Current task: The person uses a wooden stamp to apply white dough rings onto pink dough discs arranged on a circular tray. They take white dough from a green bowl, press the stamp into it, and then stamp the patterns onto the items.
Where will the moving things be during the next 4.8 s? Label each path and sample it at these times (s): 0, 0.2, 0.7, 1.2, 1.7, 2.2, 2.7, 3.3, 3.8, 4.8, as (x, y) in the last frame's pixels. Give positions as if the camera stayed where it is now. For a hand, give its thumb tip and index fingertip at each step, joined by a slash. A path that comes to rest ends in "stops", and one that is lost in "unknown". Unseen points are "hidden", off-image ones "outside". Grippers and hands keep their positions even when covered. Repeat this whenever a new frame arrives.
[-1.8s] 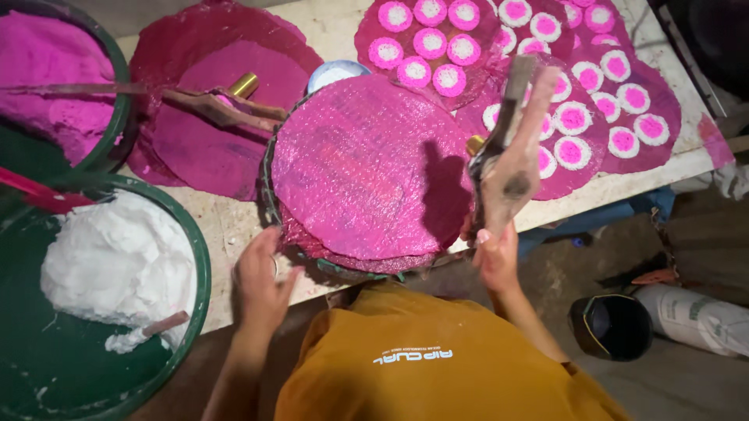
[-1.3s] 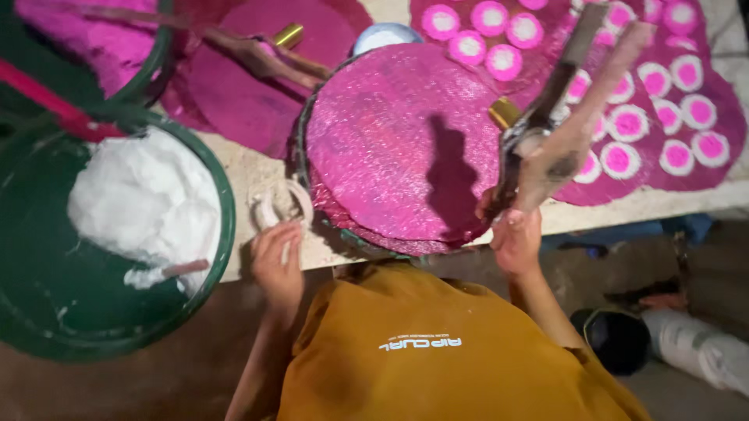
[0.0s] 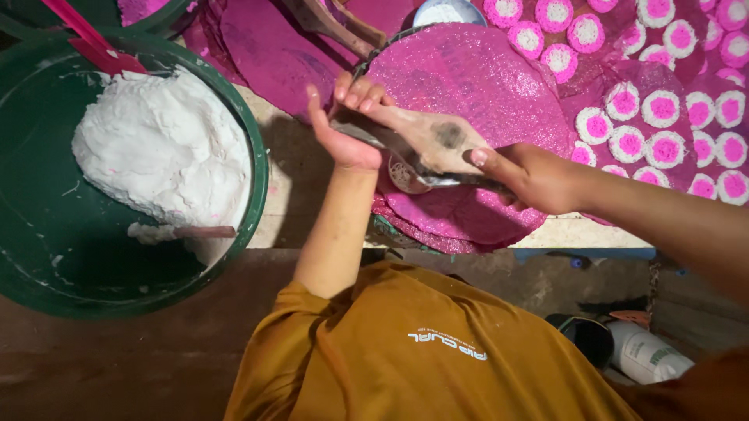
wooden dough press with brass nozzle: (435, 143) (448, 130) (434, 142) (609, 147) (569, 156) (452, 419) (121, 346) outside outside outside
thin ring mold: (411, 172) (411, 172) (411, 172) (411, 164) (390, 96) (387, 90) stops
small wooden dough spatula: (191, 233) (191, 233) (191, 233) (191, 233) (191, 233) (191, 233) (160, 224) (130, 216) (97, 197) (87, 195)
left hand: (309, 85)/(340, 100) (333, 71)/(356, 87) (322, 84)/(347, 96) (422, 197)/(396, 122) (462, 179)/(466, 86) (414, 377)/(433, 359) (80, 386)/(133, 338) outside outside outside
right hand: (477, 151)/(488, 184) (484, 143)/(496, 160) (473, 153)/(487, 178) (665, 188)/(581, 189) (586, 215)/(559, 208) outside/(505, 385) (267, 221)/(272, 229) (126, 235)/(126, 224) (95, 209)/(106, 204) (25, 221)/(49, 200)

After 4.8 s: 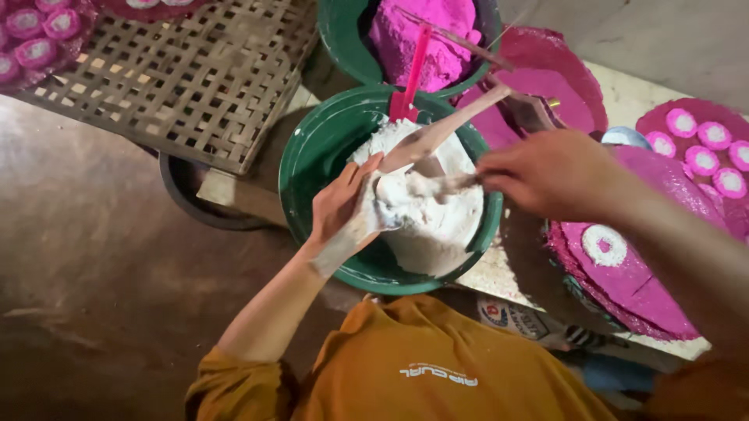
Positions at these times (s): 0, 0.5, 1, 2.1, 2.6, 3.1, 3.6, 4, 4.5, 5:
wooden dough press with brass nozzle: (377, 196) (338, 157) (369, 154) (408, 188) (369, 166) (368, 141) (360, 109) (573, 195) (665, 317) outside
small wooden dough spatula: (445, 185) (431, 155) (453, 175) (456, 196) (466, 176) (438, 193) (437, 229) (456, 234) (480, 239) (480, 239)
left hand: (394, 203)/(381, 149) (367, 168)/(355, 139) (391, 174)/(372, 127) (420, 208)/(420, 175) (399, 170)/(387, 143) (391, 159)/(370, 116) (379, 135)/(361, 109) (508, 248)/(541, 230) (624, 309)/(621, 297) (739, 285)/(720, 261)
right hand: (484, 185)/(481, 177) (494, 191)/(483, 163) (478, 202)/(471, 180) (515, 218)/(502, 200) (526, 213)/(514, 183) (458, 210)/(452, 190) (459, 251)/(448, 219) (704, 168)/(665, 98) outside outside

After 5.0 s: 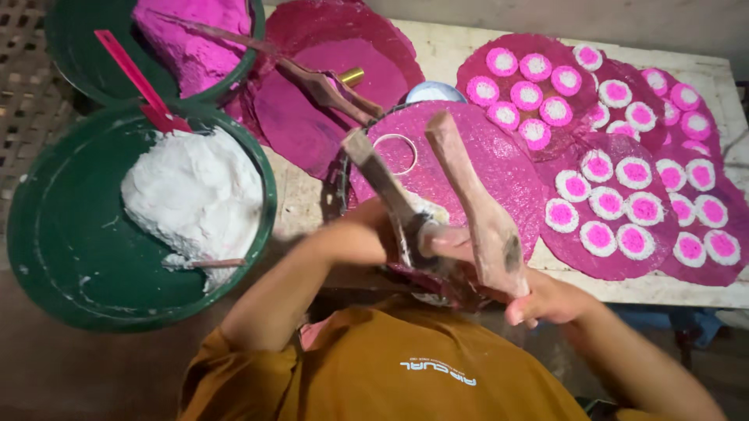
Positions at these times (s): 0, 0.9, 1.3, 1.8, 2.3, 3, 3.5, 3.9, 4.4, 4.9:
wooden dough press with brass nozzle: (462, 234) (545, 190) (516, 198) (438, 226) (457, 200) (443, 201) (423, 194) (515, 212) (535, 194) (451, 165)
thin ring mold: (394, 154) (402, 202) (401, 211) (400, 216) (400, 216) (400, 216) (400, 216) (400, 207) (402, 164) (387, 153)
left hand: (417, 246)/(417, 222) (393, 233)/(401, 214) (404, 247)/(415, 223) (344, 165)/(388, 120) (364, 143)/(381, 124) (362, 138)/(373, 134) (341, 120)/(357, 126) (408, 236)/(408, 167) (408, 199)/(398, 132) (345, 92)/(389, 84)
right hand: (518, 319)/(453, 251) (545, 265)/(506, 203) (517, 273)/(487, 215) (501, 251)/(447, 280) (511, 214)/(486, 261) (482, 215)/(487, 246) (464, 218)/(464, 259) (571, 237)/(514, 256) (593, 226)/(515, 234) (496, 171)/(475, 214)

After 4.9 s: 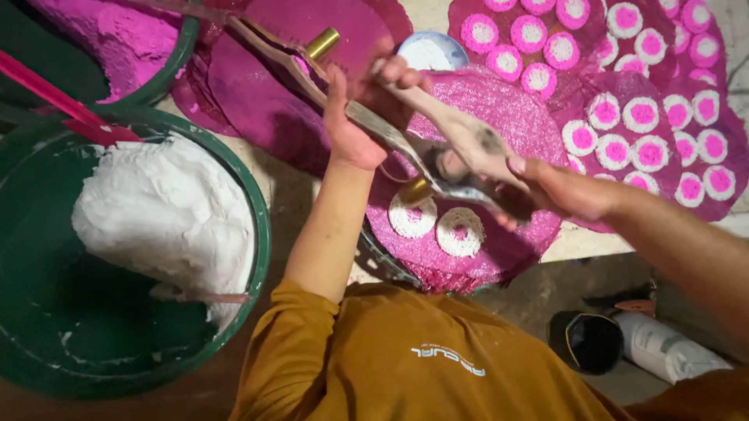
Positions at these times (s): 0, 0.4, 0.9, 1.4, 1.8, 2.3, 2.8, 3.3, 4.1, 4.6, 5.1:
wooden dough press with brass nozzle: (462, 152) (415, 138) (414, 121) (494, 117) (534, 143) (539, 171) (540, 172) (540, 175) (542, 176) (532, 168) (407, 123)
thin ring mold: (398, 160) (398, 160) (398, 160) (398, 160) (398, 160) (363, 195) (366, 196) (370, 195) (373, 194) (369, 134) (368, 148)
round pink mesh sheet: (468, 173) (468, 173) (468, 173) (445, 165) (423, 161) (420, 154) stops
dark round basket tray: (454, 187) (454, 187) (454, 187) (434, 180) (416, 172) (415, 166) stops
left hand: (323, 69)/(381, 54) (292, 75)/(320, 84) (297, 50)/(323, 63) (346, 100)/(349, 80) (337, 194)/(314, 158) (378, 223)/(367, 154) (380, 223)/(372, 159) (388, 222)/(392, 180) (385, 224)/(380, 165) (388, 160)/(357, 90) (265, 44)/(312, 64)
right hand: (514, 154)/(485, 195) (460, 146)/(471, 186) (449, 137)/(456, 155) (544, 135)/(508, 163) (581, 182)/(523, 172) (574, 213)/(520, 208) (575, 221)/(519, 210) (577, 221)/(519, 210) (576, 220)/(522, 210) (570, 213)/(508, 202) (446, 128)/(457, 168)

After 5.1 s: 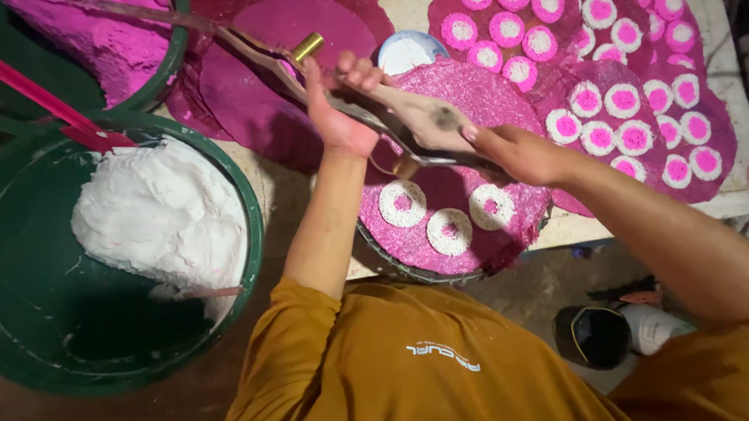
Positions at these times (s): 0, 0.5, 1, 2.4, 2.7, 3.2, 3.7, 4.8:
wooden dough press with brass nozzle: (431, 126) (419, 126) (405, 123) (594, 184) (416, 340) outside outside outside
thin ring mold: (392, 152) (392, 152) (392, 152) (425, 169) (423, 153) stops
small wooden dough spatula: (204, 292) (204, 292) (204, 292) (204, 292) (204, 292) (204, 292) (204, 292) (17, 284)
left hand: (300, 59)/(343, 75) (308, 77)/(335, 93) (290, 59)/(324, 81) (443, 231)/(445, 187) (458, 356)/(467, 322) outside/(233, 391) outside outside
right hand: (468, 130)/(478, 170) (450, 131)/(462, 139) (438, 135)/(444, 140) (606, 235)/(561, 226) (488, 376)/(497, 309) outside outside (7, 303)/(9, 291)

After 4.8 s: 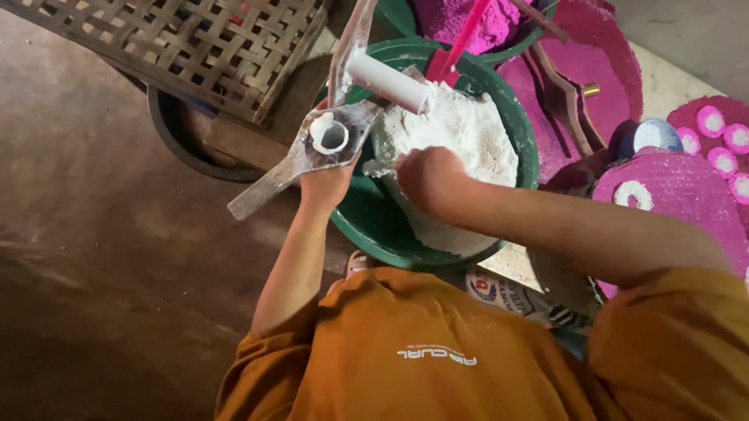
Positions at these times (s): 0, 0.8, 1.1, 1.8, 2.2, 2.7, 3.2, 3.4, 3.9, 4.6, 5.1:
wooden dough press with brass nozzle: (334, 123) (351, 135) (405, 174) (433, 177) (403, 182) (405, 178) (421, 186) (402, 185) (381, 139) (381, 113) (561, 203)
small wooden dough spatula: (384, 170) (490, 238) (531, 182) (513, 190) (514, 199) (539, 187) (498, 210) (498, 194) (531, 165) (457, 190) (523, 264)
left hand: (365, 139)/(339, 105) (377, 141)/(361, 113) (449, 182)/(443, 123) (450, 192)/(446, 137) (437, 199)/(438, 139) (443, 175)/(440, 117) (437, 202)/(435, 150) (416, 189)/(418, 128) (410, 139)/(401, 95) (394, 129)/(369, 67) (497, 242)/(522, 223)
right hand: (411, 185)/(412, 176) (545, 242)/(512, 235) (601, 208)/(570, 189) (595, 225)/(559, 198) (620, 245)/(590, 217) (664, 236)/(625, 201) (540, 230)/(530, 215) (589, 226)/(563, 200) (558, 195)/(546, 157) (463, 203)/(459, 177) (676, 227)/(686, 138)

